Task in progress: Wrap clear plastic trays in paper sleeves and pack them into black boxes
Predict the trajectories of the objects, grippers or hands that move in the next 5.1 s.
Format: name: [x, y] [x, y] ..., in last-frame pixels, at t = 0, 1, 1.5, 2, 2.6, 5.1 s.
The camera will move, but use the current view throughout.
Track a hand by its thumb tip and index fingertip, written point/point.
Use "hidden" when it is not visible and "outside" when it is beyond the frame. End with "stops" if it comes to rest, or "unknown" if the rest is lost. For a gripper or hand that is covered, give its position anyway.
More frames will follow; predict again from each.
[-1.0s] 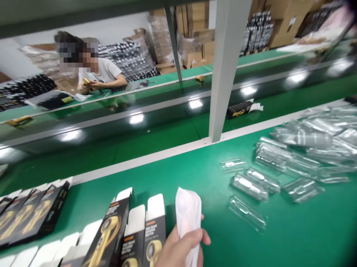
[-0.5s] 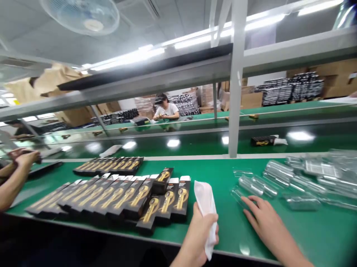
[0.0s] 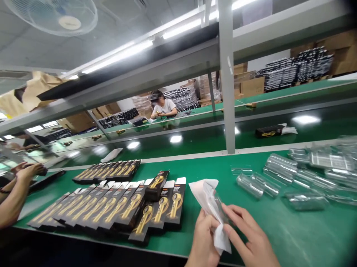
white paper sleeve: [211, 208] [224, 191] [231, 185] [238, 179] [234, 191] [216, 147]
clear plastic tray: [222, 211] [235, 200] [244, 192] [251, 185] [235, 190] hidden
black product box: [157, 185] [157, 185] [165, 177] [187, 167] [202, 179] [201, 146]
white paper sleeve: [112, 155] [112, 155] [112, 155] [112, 155] [112, 155] [139, 149]
left hand: [219, 224]/[217, 202] [230, 187]/[226, 180] [167, 181]/[163, 177] [186, 178]/[184, 159] [198, 188]/[201, 165] [144, 151]/[141, 151]

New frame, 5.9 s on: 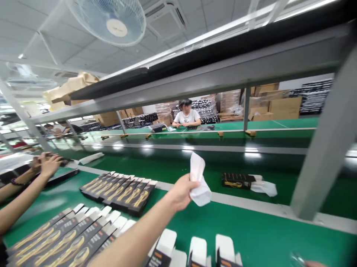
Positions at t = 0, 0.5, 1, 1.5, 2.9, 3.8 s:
white paper sleeve: [198, 180] outside outside outside outside hidden
black product box: [226, 254] [226, 254] [226, 254] [226, 254] outside outside
left hand: [202, 184]/[202, 180] outside outside outside outside outside

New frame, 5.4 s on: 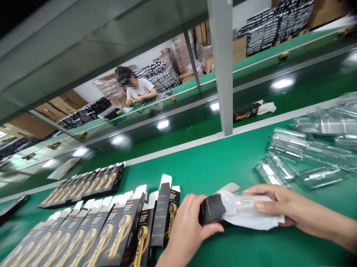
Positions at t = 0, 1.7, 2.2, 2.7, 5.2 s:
white paper sleeve: hidden [190, 124] [197, 129] stops
black product box: [211, 209] [178, 128] [178, 135] stops
clear plastic tray: [269, 175] [269, 175] [269, 175] [243, 170] [211, 174]
left hand: [225, 232]/[208, 201] [180, 135]/[177, 124] [204, 191]/[206, 173] [229, 184]/[224, 166] [198, 167]/[197, 158]

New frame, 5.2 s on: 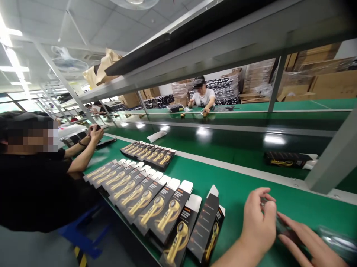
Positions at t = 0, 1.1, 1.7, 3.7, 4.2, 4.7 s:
white paper sleeve: [157, 136] [157, 136] [157, 136] [195, 132] [234, 165] outside
clear plastic tray: [279, 222] [229, 202] [232, 179] hidden [327, 181] [314, 198]
black product box: [181, 236] [190, 224] [201, 184] [203, 177] stops
left hand: [270, 203]/[268, 190] [184, 258]/[188, 239] [198, 208]/[200, 192] [196, 134]/[196, 139] unknown
right hand: [283, 241]/[278, 218] [239, 209]/[232, 198] [237, 183]/[233, 176] unknown

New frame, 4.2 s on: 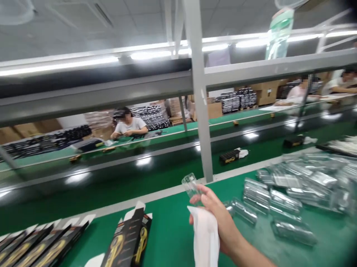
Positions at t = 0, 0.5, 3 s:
white paper sleeve: [150, 211] [205, 243] [230, 258]
clear plastic tray: [191, 187] [194, 201] [209, 246]
black product box: [136, 237] [136, 237] outside
right hand: [203, 192]/[195, 187] [199, 209]/[195, 195] [211, 238]/[207, 242]

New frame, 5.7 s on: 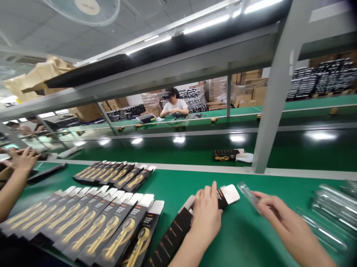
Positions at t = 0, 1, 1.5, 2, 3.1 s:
black product box: [222, 199] hidden hidden [231, 212] [209, 237]
black product box: [173, 237] [173, 237] [173, 237] [173, 237] [203, 211]
clear plastic tray: [249, 197] hidden hidden [233, 196] [224, 235]

